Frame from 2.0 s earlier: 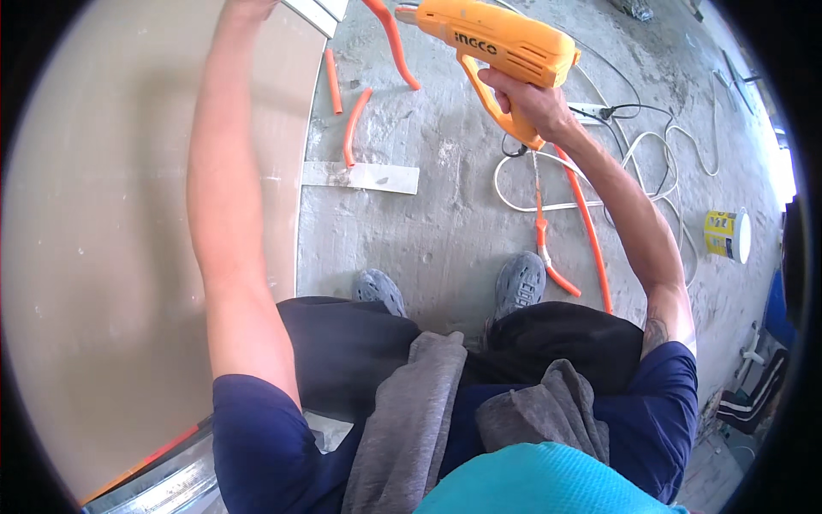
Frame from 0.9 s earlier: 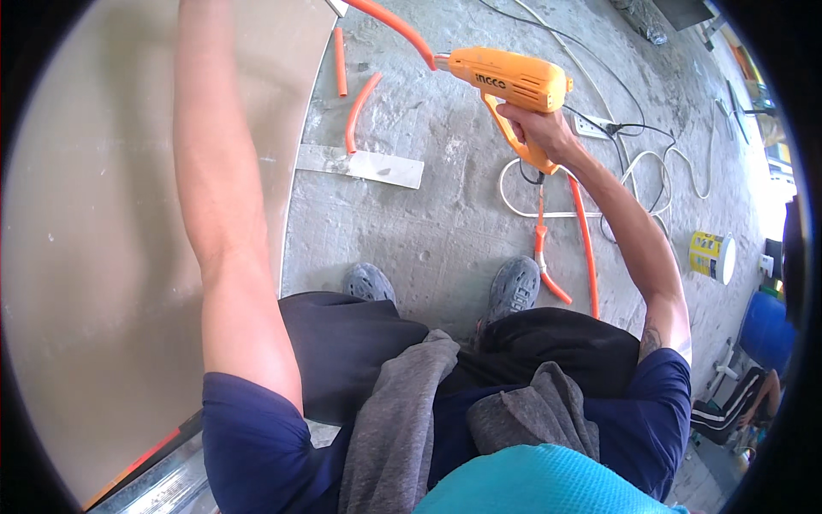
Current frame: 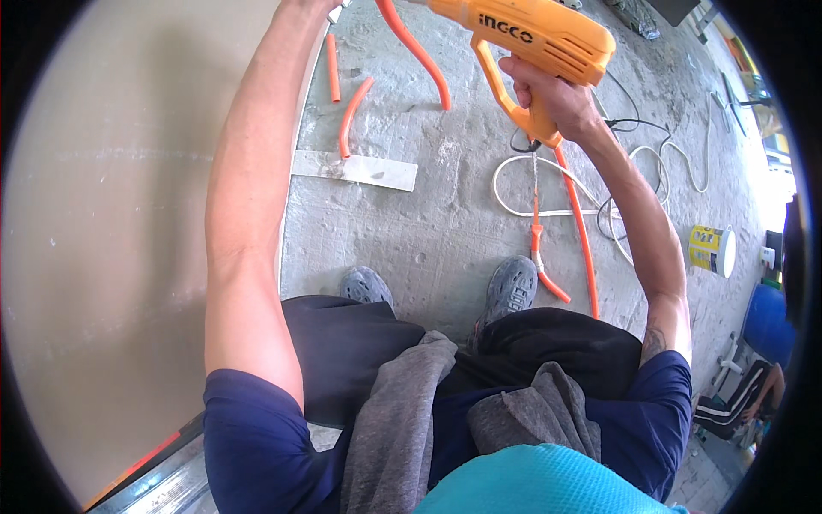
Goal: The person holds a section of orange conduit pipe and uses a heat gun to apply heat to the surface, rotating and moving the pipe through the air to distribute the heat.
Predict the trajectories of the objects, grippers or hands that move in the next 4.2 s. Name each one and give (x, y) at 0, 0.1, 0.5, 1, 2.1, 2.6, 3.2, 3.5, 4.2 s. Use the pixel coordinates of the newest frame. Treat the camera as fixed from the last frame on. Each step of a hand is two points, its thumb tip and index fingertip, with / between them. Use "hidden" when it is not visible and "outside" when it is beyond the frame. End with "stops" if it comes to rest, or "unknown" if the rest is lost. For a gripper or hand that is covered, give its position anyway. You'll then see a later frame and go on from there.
yellow-orange INGCO heat gun: (533, 36) (538, 32) (509, 65) (511, 96) (501, 85) (492, 50) (513, 39) (507, 50) (504, 89)
long wavy orange conduit pipe: (405, 36) (405, 36) (401, 43) (405, 56) (398, 54) (405, 55) (407, 54) (407, 55) (403, 60)
right hand: (502, 63)/(506, 70) (505, 62)/(508, 66) (497, 96)/(499, 97) (502, 121)/(505, 123) (492, 113)/(496, 116) (477, 82)/(480, 84) (491, 65)/(492, 69) (488, 80)/(491, 84) (493, 117)/(497, 119)

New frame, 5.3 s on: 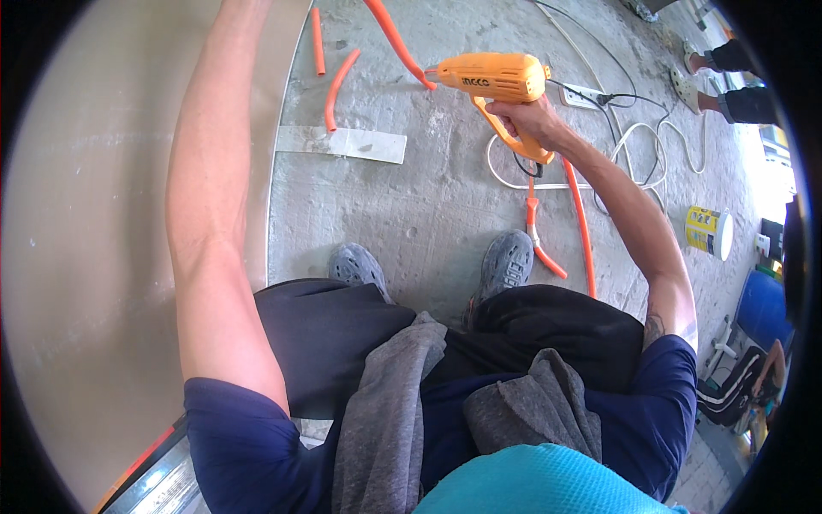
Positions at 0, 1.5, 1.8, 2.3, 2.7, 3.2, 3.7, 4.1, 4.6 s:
yellow-orange INGCO heat gun: (495, 80) (492, 6) (515, 1) (488, 19) (487, 30) (492, 53) (491, 72) (489, 83) (493, 82)
right hand: (489, 107)/(493, 106) (469, 32)/(472, 36) (470, 12)/(471, 9) (469, 49)/(479, 54) (477, 61)/(486, 68) (481, 82)/(487, 82) (485, 100)/(488, 95) (486, 110)/(488, 96) (490, 107)/(495, 101)

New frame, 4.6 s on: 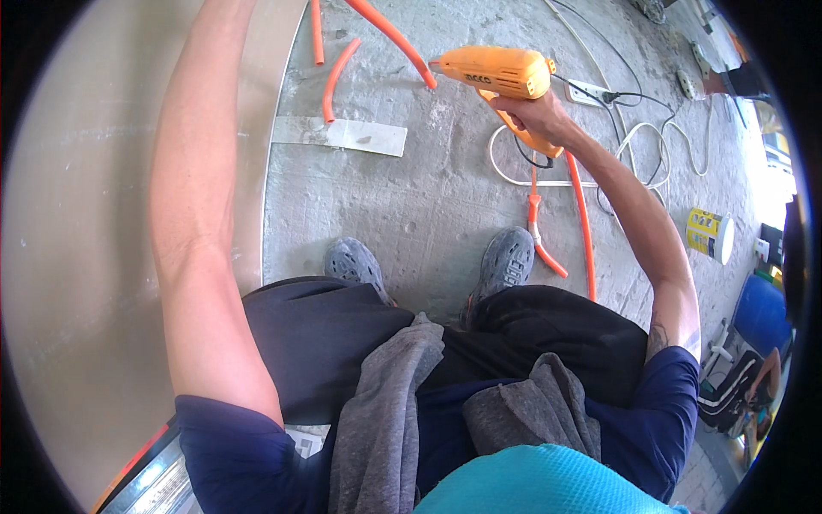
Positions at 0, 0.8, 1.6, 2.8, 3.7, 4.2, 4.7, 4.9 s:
yellow-orange INGCO heat gun: (498, 75) (491, 45) (485, 10) (492, 61) (509, 69) (504, 55) (489, 24) (478, 13)
long wavy orange conduit pipe: (387, 27) (385, 18) (386, 23) (386, 25) (403, 16) (402, 15) (409, 20) (407, 22)
right hand: (494, 100)/(500, 94) (476, 78)/(484, 74) (465, 42)/(474, 45) (483, 91)/(489, 83) (502, 95)/(508, 93) (492, 84)/(499, 84) (473, 55)/(480, 57) (463, 44)/(470, 45)

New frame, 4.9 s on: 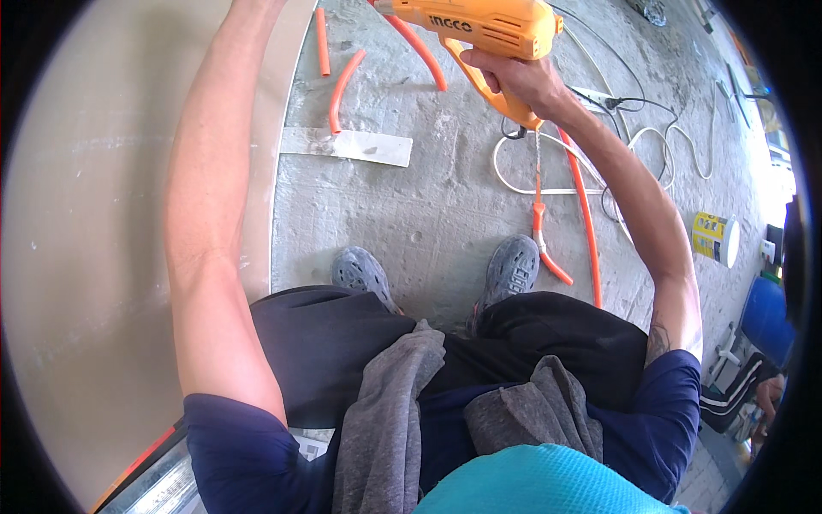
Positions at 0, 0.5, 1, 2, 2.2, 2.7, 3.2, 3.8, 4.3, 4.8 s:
yellow-orange INGCO heat gun: (478, 24) (497, 11) (492, 33) (504, 82) (509, 89) (507, 81) (512, 50) (514, 23) (506, 30) (504, 64)
right hand: (465, 56)/(472, 56) (468, 43)/(476, 41) (480, 66)/(487, 65) (500, 110)/(504, 101) (506, 114)/(511, 106) (503, 111)/(506, 97) (498, 80)/(505, 83) (495, 55)/(500, 55) (493, 61)/(500, 62) (496, 95)/(501, 89)

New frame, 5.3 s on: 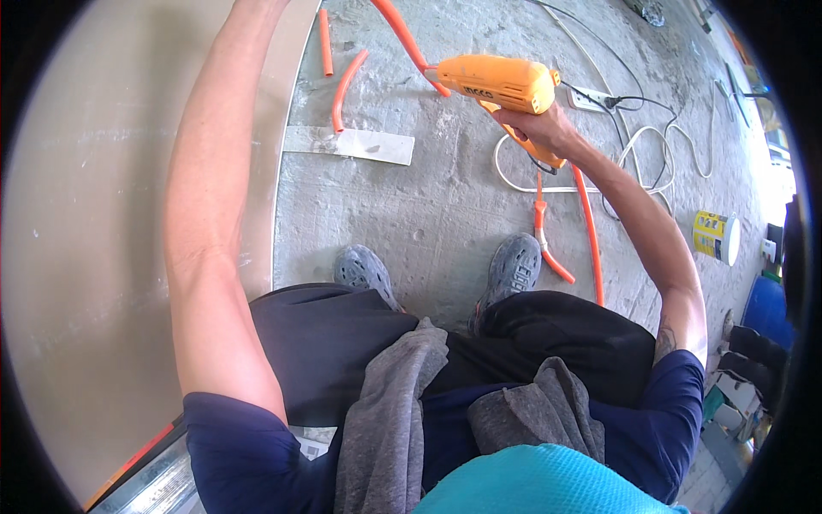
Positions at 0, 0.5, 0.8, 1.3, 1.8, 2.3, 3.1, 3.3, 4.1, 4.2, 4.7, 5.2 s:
yellow-orange INGCO heat gun: (500, 85) (507, 82) (508, 49) (500, 27) (491, 26) (496, 49) (499, 77) (500, 80) (488, 44) (486, 37) (487, 16) (490, 18)
right hand: (499, 113)/(502, 101) (504, 107)/(507, 94) (495, 79)/(503, 79) (483, 60)/(492, 60) (476, 57)/(488, 58) (488, 80)/(493, 74) (497, 105)/(501, 96) (496, 107)/(502, 104) (480, 76)/(489, 71) (479, 69)/(486, 64) (469, 51)/(477, 41) (472, 48)/(480, 47)

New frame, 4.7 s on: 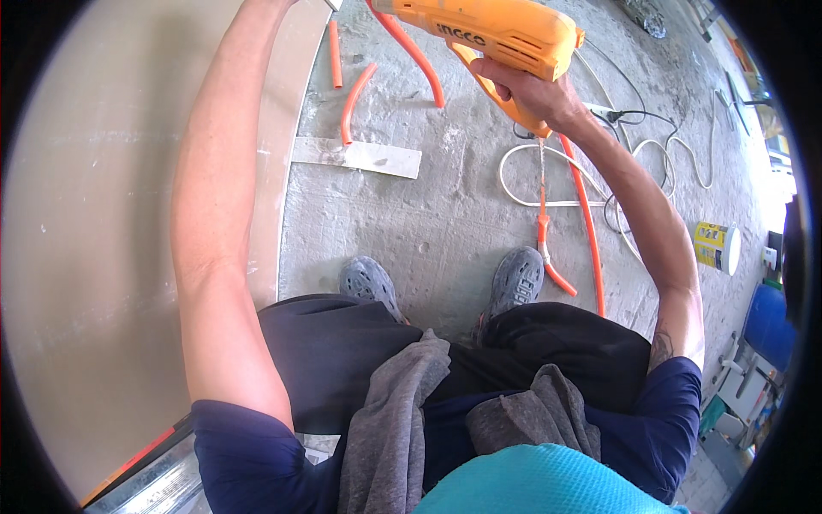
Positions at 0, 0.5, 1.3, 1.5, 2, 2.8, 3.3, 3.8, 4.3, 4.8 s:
yellow-orange INGCO heat gun: (491, 32) (494, 34) (498, 73) (502, 85) (496, 103) (501, 95) (498, 78) (491, 55) (481, 36) (497, 20)
right hand: (473, 67)/(480, 56) (476, 64)/(483, 63) (492, 105)/(497, 91) (495, 115)/(499, 100) (496, 127)/(500, 102) (496, 121)/(499, 108) (489, 107)/(497, 102) (478, 87)/(486, 79) (466, 66)/(474, 61) (475, 54)/(484, 53)

